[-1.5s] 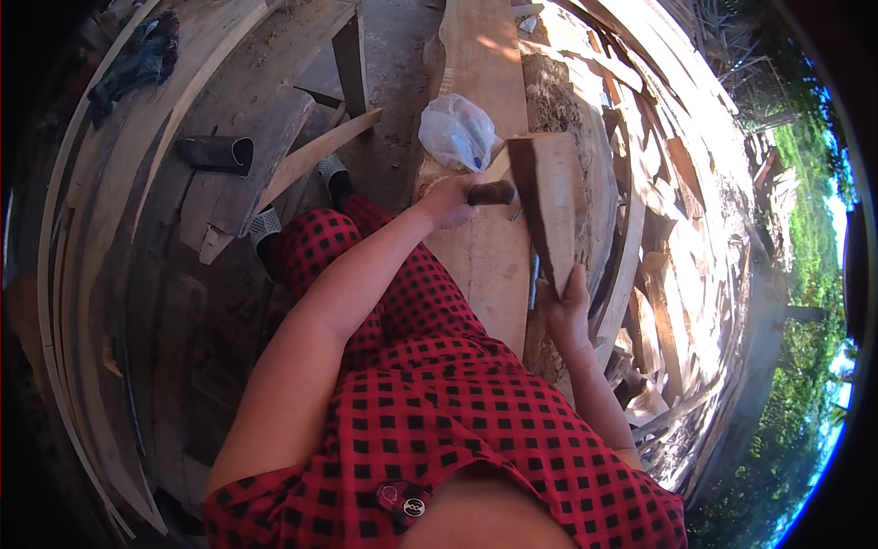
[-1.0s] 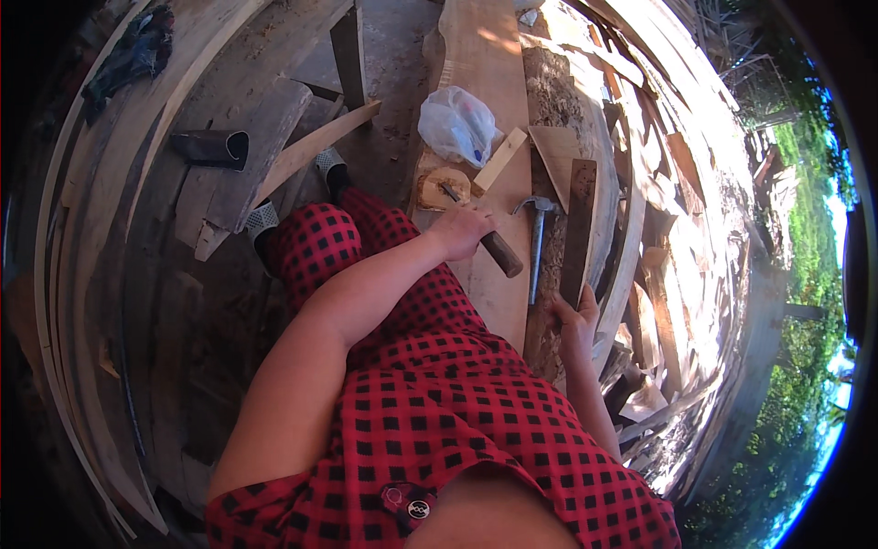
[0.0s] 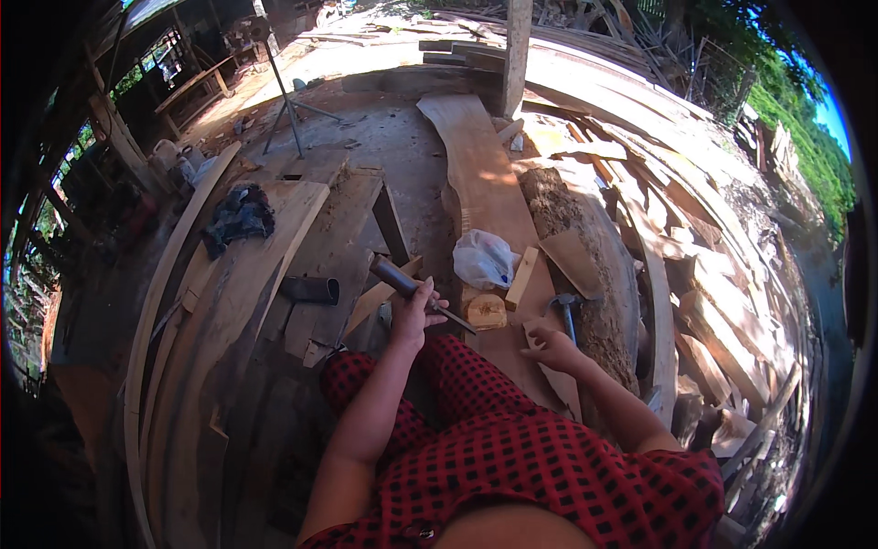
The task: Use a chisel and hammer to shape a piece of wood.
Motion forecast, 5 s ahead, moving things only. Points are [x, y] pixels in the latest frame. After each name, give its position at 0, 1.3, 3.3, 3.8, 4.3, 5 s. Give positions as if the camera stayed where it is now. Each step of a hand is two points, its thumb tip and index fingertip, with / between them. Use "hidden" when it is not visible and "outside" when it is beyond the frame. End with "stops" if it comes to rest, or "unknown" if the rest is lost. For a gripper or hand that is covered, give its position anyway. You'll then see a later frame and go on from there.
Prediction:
wooden-handled chisel: [416, 290] [438, 294] [398, 270] [415, 289] [429, 281] [486, 327]
small carved wood block: [484, 312] [490, 305] [455, 281] [492, 322] [500, 333] [503, 331]
left hand: [431, 281]/[429, 286] [447, 306]/[435, 288] [418, 283]/[408, 277] [437, 295]/[428, 292] [455, 289]/[448, 282] [485, 325]/[491, 309]
right hand: [526, 357]/[536, 338] [472, 319]/[512, 300] [464, 285]/[471, 278] [499, 324]/[511, 308] [512, 338]/[525, 330] [516, 348]/[518, 347]

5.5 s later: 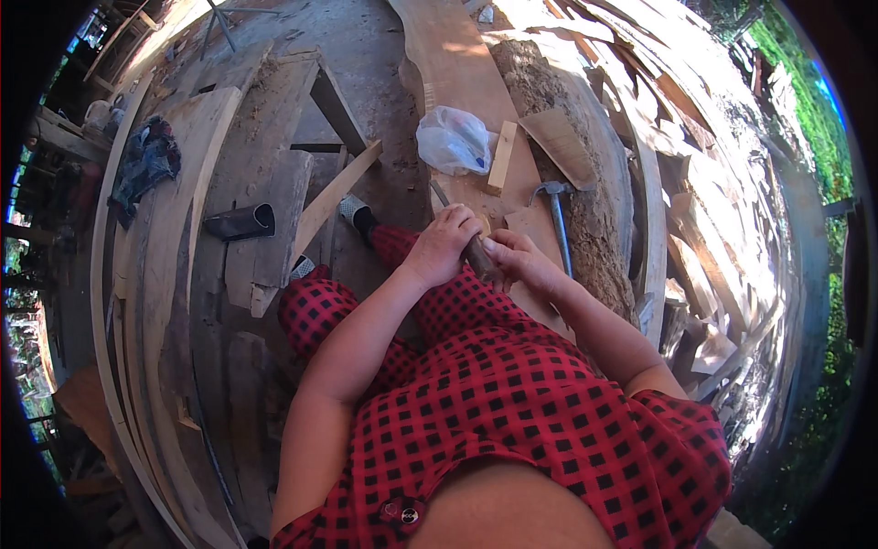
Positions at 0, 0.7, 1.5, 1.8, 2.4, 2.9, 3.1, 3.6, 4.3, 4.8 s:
wooden-handled chisel: [471, 244] [439, 218] [398, 222] [403, 220] [409, 208] [403, 213] [401, 215] [402, 208] [519, 186] [519, 161]
small carved wood block: [480, 222] [480, 222] [456, 220] [456, 206] [474, 207] [500, 97] [483, 105] stops
left hand: [465, 249]/[479, 227] [446, 211]/[446, 215] [405, 205]/[403, 209] [412, 202]/[408, 207] [425, 203]/[417, 197] [417, 216]/[414, 208] [415, 218]/[413, 211] [407, 212]/[409, 207] [434, 199]/[432, 197] [427, 201]/[430, 198]
right hand: [485, 245]/[483, 248] [446, 265]/[445, 248] [465, 247]/[457, 210] [458, 216]/[466, 205] [481, 198]/[490, 192] [508, 96]/[528, 90] [489, 105]/[503, 105] [453, 158]/[455, 160] [512, 200]/[515, 192] [515, 178]/[520, 167]

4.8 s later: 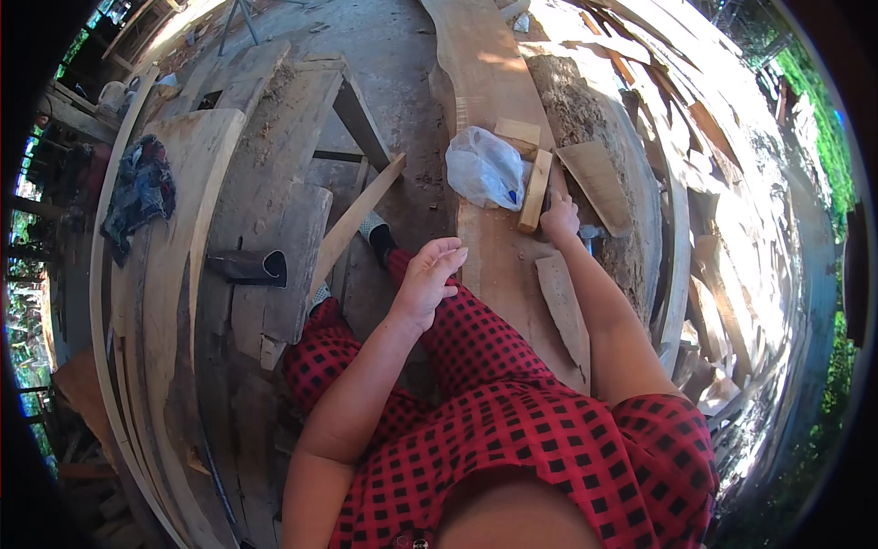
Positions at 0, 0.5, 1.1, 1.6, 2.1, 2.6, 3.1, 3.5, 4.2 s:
left hand: [460, 251]/[461, 242] [526, 308]/[522, 272] [587, 387]/[565, 367] [621, 397]/[592, 382] [637, 414]/[632, 400] [550, 356]/[548, 344] [643, 425]/[640, 405] [589, 379]/[594, 348] [339, 359]/[296, 305]
right hand: [547, 213]/[553, 200] [469, 235]/[473, 228] [411, 308]/[414, 285] [414, 307]/[417, 278] [417, 304]/[419, 275] [420, 302]/[423, 275] [418, 301]/[420, 273] [434, 295]/[438, 270] [272, 196]/[277, 165]

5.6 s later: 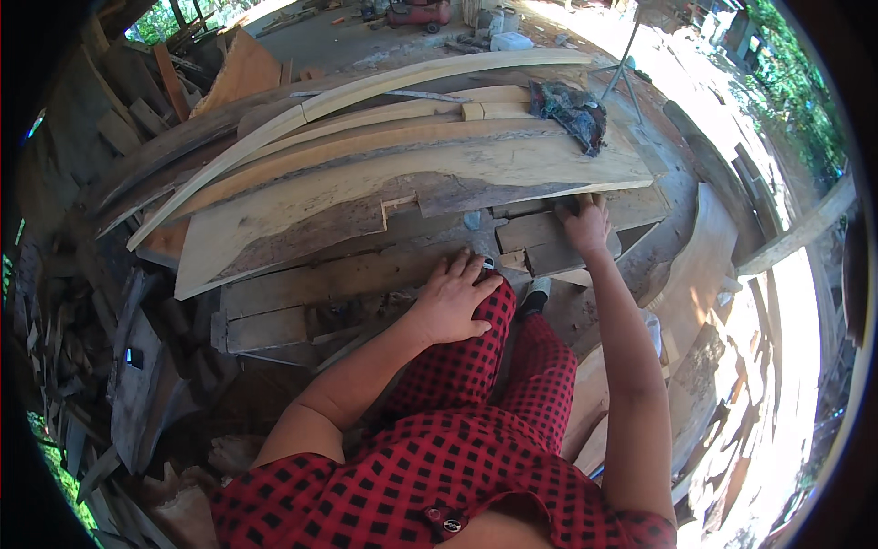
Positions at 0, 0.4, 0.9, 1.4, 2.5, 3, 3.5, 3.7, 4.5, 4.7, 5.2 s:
long wooden club plank: [593, 446] [593, 446] [596, 442] [600, 439] [628, 503] [628, 496] [620, 498] stops
left hand: [485, 324]/[498, 275] [522, 283]/[538, 230] [507, 216]/[512, 164] [508, 218]/[513, 163] [547, 306]/[567, 275] [538, 327]/[554, 296] [539, 326]/[552, 300] [540, 325]/[552, 301] [534, 323]/[545, 298] [534, 324]/[543, 299] [539, 323]/[551, 300]
right hand: [566, 210]/[583, 192] [580, 222]/[599, 201] [569, 371]/[577, 364] [574, 456]/[604, 444] [590, 507]/[618, 509] [600, 495]/[628, 499] [603, 447]/[609, 451] [612, 449]/[615, 451] [643, 433]/[671, 432] [644, 435]/[673, 431] [659, 444]/[674, 441]

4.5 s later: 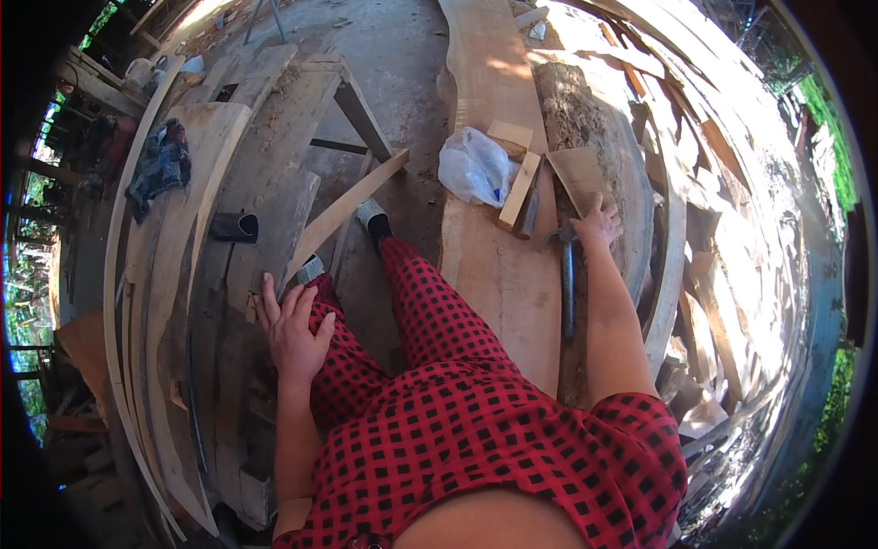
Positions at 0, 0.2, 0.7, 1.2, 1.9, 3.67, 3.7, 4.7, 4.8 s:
wedge-shaped wood piece: [580, 180] [578, 179] [579, 180] [495, 284] [489, 260] [464, 241] stops
white plastic bag: [476, 167] [476, 167] [476, 167] [476, 167] [476, 167] [491, 166] [493, 165] [495, 160] [499, 160]
left hand: [329, 316]/[312, 290] [329, 317]/[312, 292] [331, 311]/[316, 286] [328, 319]/[312, 295] [323, 319]/[308, 296] [469, 195]/[466, 174] [470, 195]/[467, 173] [475, 190]/[465, 165] [476, 189]/[466, 163]
right hand: [576, 222]/[602, 194] [580, 223]/[602, 191] [596, 227]/[610, 205] [529, 292]/[520, 287] [522, 307]/[534, 257] [502, 164]/[503, 156] [498, 167]/[500, 159] [483, 167]/[484, 155] [482, 168]/[483, 157]

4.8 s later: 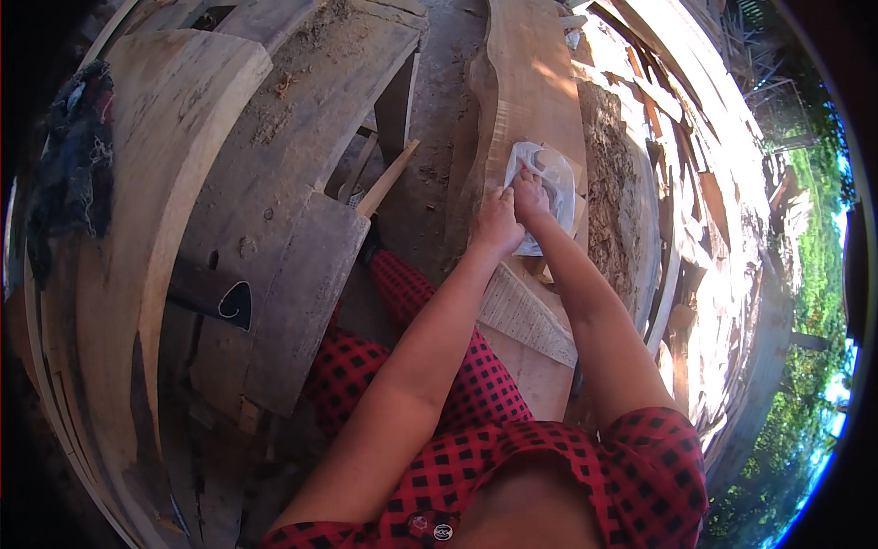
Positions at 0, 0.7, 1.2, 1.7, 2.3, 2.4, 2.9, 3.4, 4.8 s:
red-capped marker: hidden [527, 169] [527, 169] [527, 169] [527, 169] [527, 169] [527, 169] [528, 175] [552, 188]
left hand: [515, 225]/[506, 189] [510, 223]/[503, 190] [512, 228]/[502, 194] [513, 225]/[500, 193] [509, 224]/[498, 195] [511, 223]/[502, 194] [510, 222]/[499, 192] [505, 196]/[493, 167] [514, 220]/[531, 228]
right hand: [511, 191]/[514, 178] [524, 202]/[523, 192] [520, 198]/[525, 194] [518, 199]/[527, 198] [514, 201]/[523, 194] [520, 199]/[528, 193] [516, 197]/[519, 198] [534, 198]/[533, 193] [574, 307]/[581, 284]

